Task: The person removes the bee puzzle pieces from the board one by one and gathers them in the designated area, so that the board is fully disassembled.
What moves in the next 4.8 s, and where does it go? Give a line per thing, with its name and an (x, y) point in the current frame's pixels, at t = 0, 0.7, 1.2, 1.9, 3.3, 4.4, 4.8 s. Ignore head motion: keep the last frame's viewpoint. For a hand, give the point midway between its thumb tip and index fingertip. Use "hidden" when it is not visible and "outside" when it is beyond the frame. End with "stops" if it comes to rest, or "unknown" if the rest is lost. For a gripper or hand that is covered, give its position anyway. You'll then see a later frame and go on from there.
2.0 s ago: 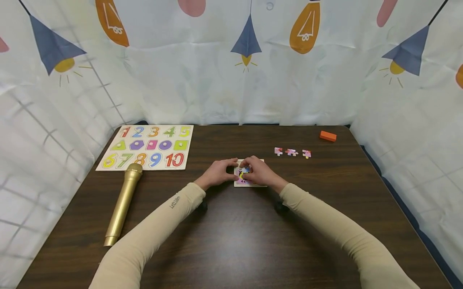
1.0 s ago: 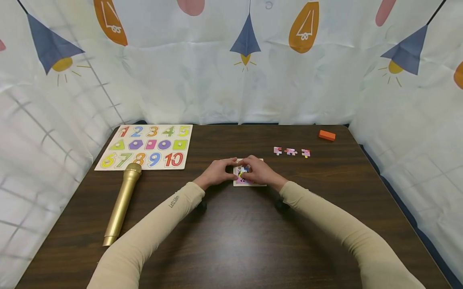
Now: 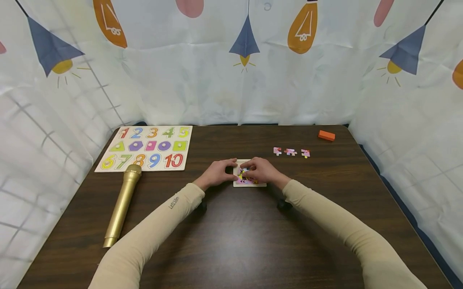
pink and white bee-wing puzzle piece: (243, 170) (244, 170) (244, 170) (248, 167) (278, 163) stops
right hand: (234, 172) (234, 173) (234, 173) (238, 169) (273, 164) stops

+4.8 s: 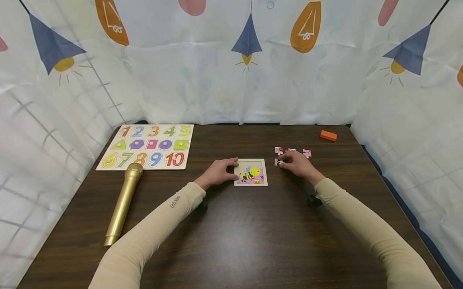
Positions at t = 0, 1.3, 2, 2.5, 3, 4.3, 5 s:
right hand: (274, 163) (274, 163) (274, 163) (262, 163) (244, 171) (242, 173) (241, 174)

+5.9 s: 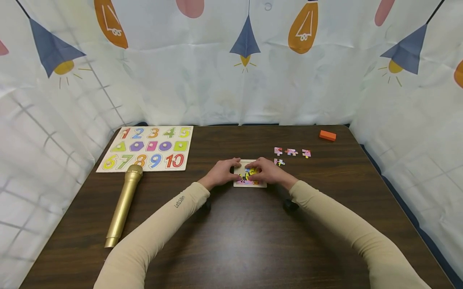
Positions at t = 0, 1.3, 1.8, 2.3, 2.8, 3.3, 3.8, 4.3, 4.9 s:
blue and yellow striped bee-body puzzle piece: (249, 172) (249, 171) (249, 171) (250, 171) (251, 169) (253, 168) (272, 162) (292, 163) (291, 163)
right hand: (241, 174) (241, 172) (241, 172) (242, 171) (243, 169) (246, 167) (266, 163) (286, 163) (286, 163)

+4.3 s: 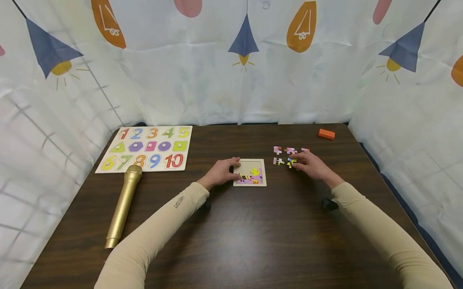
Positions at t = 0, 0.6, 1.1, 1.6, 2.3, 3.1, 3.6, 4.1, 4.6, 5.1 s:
right hand: (286, 162) (286, 162) (287, 161) (287, 162) (287, 162) (275, 159) (251, 172) stops

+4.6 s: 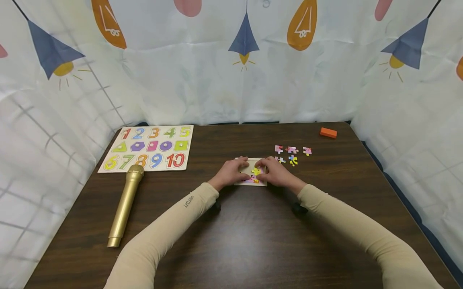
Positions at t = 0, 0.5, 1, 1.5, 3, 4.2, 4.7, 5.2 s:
yellow bee-face puzzle piece: (257, 171) (256, 171) (256, 171) (256, 171) (256, 170) (274, 160) (299, 157) (310, 161)
right hand: (250, 174) (249, 173) (250, 171) (250, 171) (250, 171) (269, 161) (295, 158) (306, 161)

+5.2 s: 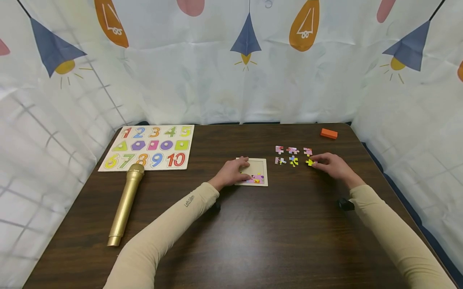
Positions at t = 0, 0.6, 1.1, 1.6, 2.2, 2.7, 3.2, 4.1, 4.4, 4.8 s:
right hand: (307, 162) (306, 163) (306, 163) (305, 163) (305, 163) (305, 162) (290, 160) (234, 176) stops

